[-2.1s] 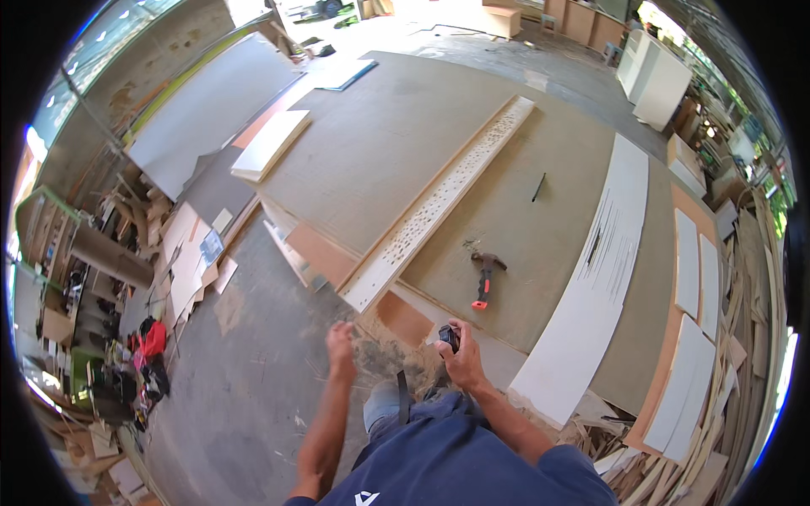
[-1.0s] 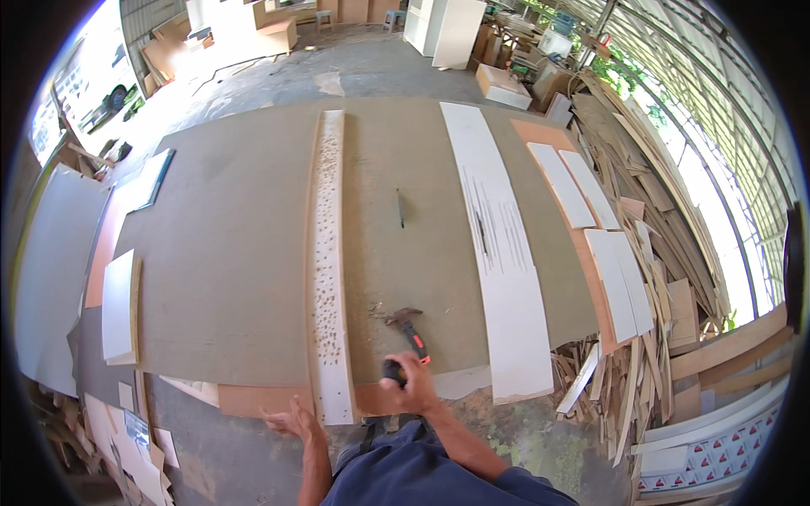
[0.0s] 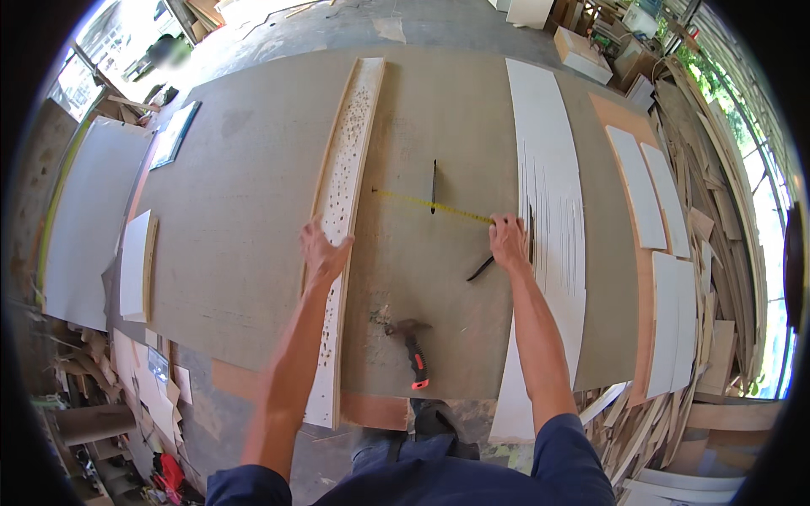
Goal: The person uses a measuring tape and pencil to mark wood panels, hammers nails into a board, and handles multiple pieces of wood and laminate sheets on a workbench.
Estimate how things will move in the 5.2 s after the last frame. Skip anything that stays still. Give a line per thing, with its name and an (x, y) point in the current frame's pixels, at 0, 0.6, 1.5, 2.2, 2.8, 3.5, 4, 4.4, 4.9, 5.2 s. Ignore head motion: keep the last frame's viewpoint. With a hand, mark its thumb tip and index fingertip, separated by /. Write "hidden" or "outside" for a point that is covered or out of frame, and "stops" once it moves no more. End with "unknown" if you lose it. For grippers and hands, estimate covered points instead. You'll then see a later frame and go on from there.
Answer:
black and yellow tape measure: (501, 223) (484, 207) stops
left hand: (343, 243)/(316, 219) (344, 336)/(302, 305) (344, 337)/(307, 306) (344, 336)/(304, 303) (342, 335)/(303, 297) (342, 335)/(305, 296) (342, 335)/(305, 296) (342, 335)/(305, 296) (341, 336)/(304, 296) (346, 331)/(307, 293)
right hand: (491, 228)/(491, 220) (476, 214)/(476, 205) stops

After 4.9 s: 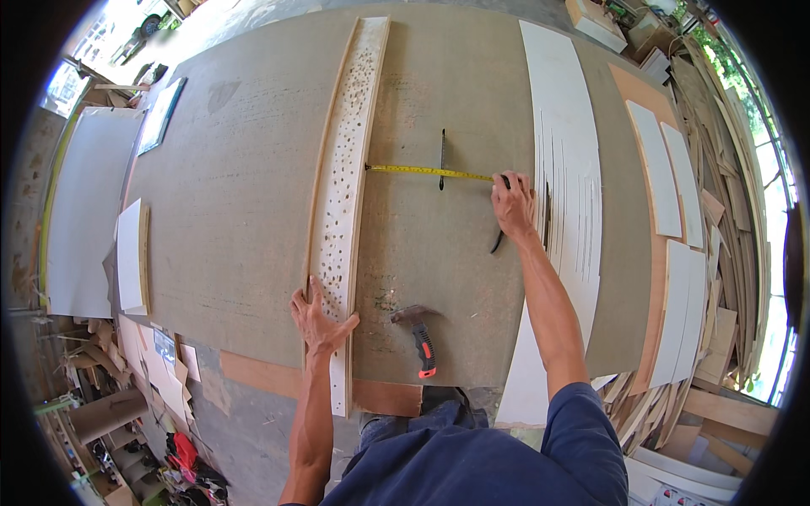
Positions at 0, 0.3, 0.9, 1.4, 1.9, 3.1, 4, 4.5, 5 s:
black and yellow tape measure: (504, 181) (505, 182) (256, 290) (257, 310) stops
claw hammer with black and orange handle: (421, 339) (421, 339) (421, 339) (419, 333) (422, 333) (338, 312) (348, 105) (312, 140) (250, 266)
long narrow fence board with nail holes: (342, 195) (342, 197) (324, 205) (307, 229) (314, 236) (317, 212) (312, 176) (327, 176) (335, 207)
left hand: (349, 318)/(310, 278) (355, 313)/(312, 276) (355, 296)/(319, 273) (362, 289)/(322, 267) (353, 249)/(313, 214) (362, 250)/(323, 201) (358, 237)/(324, 214) (359, 239)/(333, 213) (359, 236)/(340, 204)
right hand: (496, 191)/(496, 178) (497, 190)/(497, 177) (271, 302)/(258, 292) (416, 328)/(433, 315) (413, 345)/(421, 340) (348, 329)/(359, 319) (354, 109)/(367, 110) (309, 150)/(328, 155) (284, 282)/(292, 268)

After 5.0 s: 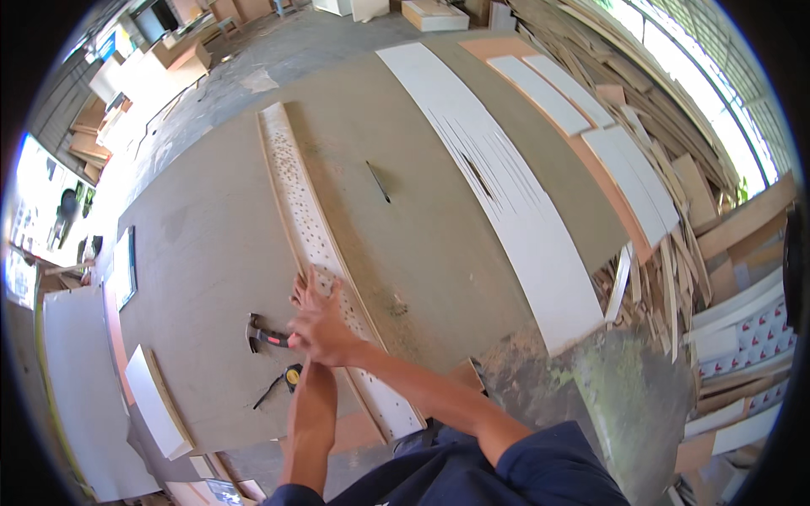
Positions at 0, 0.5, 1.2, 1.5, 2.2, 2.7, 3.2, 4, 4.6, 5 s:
long white board with saw cuts: (496, 183) (502, 188) (460, 187) (481, 182) (499, 189) (500, 189) (490, 182) (481, 194) (393, 250) (373, 248)
orange wood-grain laminate sheet: (582, 145) (582, 145) (582, 145) (582, 145) (563, 148) (555, 150) (550, 150) (581, 146) stops
left hand: (347, 281)/(318, 264) (366, 352)/(353, 341) (480, 368)/(477, 366) (504, 365)/(498, 352) (523, 390)/(508, 377) (521, 393)/(503, 383) (515, 385)/(500, 373) (489, 427)/(478, 403) (457, 444)/(445, 423) (433, 426)/(423, 406)
right hand: (306, 339)/(307, 326) (591, 316)/(600, 309) (565, 294)/(556, 300) (601, 269)/(599, 267) (602, 250)/(601, 250) (599, 255)/(598, 255) (601, 257)/(599, 257) (564, 260)/(550, 257) (457, 299)/(445, 279) (437, 300)/(429, 273)

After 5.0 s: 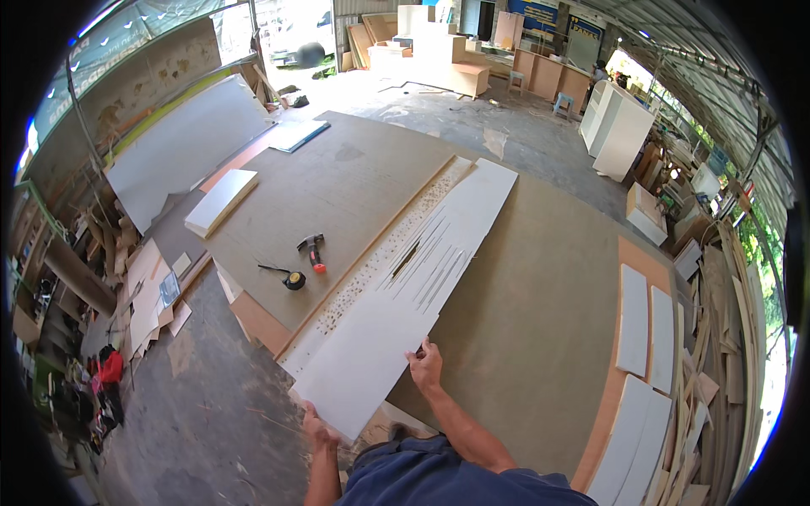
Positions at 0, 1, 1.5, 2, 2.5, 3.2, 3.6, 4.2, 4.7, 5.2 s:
long white board with saw cuts: (411, 281) (421, 281) (422, 277) (424, 277) (424, 277) (442, 281) stops
orange wood-grain laminate sheet: (615, 377) (615, 377) (615, 377) (615, 377) (615, 377) (608, 376) (612, 373) (621, 377) (620, 395) (597, 405)
white rectangular panel: (621, 443) (621, 443) (621, 443) (621, 443) (621, 443) (621, 443) (621, 443) (621, 443) (621, 443) (603, 448)
white rectangular panel: (652, 450) (652, 450) (652, 450) (652, 450) (652, 450) (652, 450) (647, 455) (648, 452) (615, 503) (615, 503)
left hand: (306, 401)/(319, 389) (323, 397)/(326, 397) (329, 393)/(324, 404) (335, 390)/(324, 399) (328, 391)/(314, 394) (485, 453)/(480, 456) (550, 482)/(542, 484) (563, 462)/(563, 465) (568, 434)/(568, 436) (495, 433)/(496, 422)
right hand: (407, 354)/(424, 337) (400, 353)/(426, 337) (404, 346)/(428, 332) (409, 341)/(430, 330) (410, 336)/(419, 331) outside (619, 502)/outside (613, 498)/(612, 500) outside/(591, 501) outside/(576, 505)

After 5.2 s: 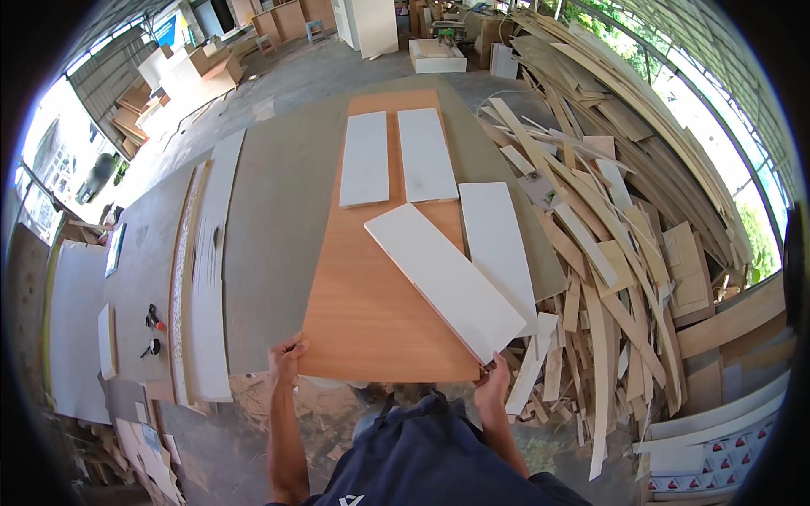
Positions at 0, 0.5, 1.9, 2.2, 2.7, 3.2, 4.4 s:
orange wood-grain laminate sheet: (373, 253) (371, 243) (298, 269) (256, 285) (234, 304) (224, 326) (141, 248)
white rectangular panel: (445, 281) (469, 283) (492, 245) stops
left hand: (305, 343)/(305, 333) (320, 375)/(311, 366) (150, 306)/(164, 319) (127, 382)/(142, 396) outside/(157, 505) outside (251, 486)/(240, 433)
right hand: (493, 354)/(487, 350) (519, 346)/(513, 348) (377, 286)/(374, 289) (336, 333)/(335, 334) (323, 325)/(322, 327) (325, 278)/(312, 278) unknown

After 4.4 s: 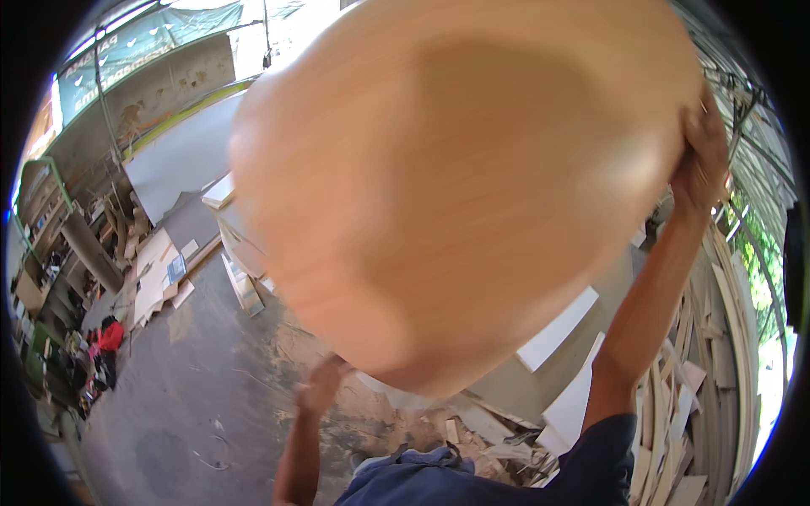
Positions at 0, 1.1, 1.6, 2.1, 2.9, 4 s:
orange wood-grain laminate sheet: (462, 183) (190, 235) (323, 203) (335, 264) (332, 334) (348, 330)
left hand: (299, 391)/(335, 351) (163, 330)/(157, 302) (275, 352)/(270, 342) (263, 353)/(281, 349) (288, 290)/(307, 282) (324, 296)/(349, 268)
right hand: (687, 110)/(679, 70) (394, 42)/outside unknown

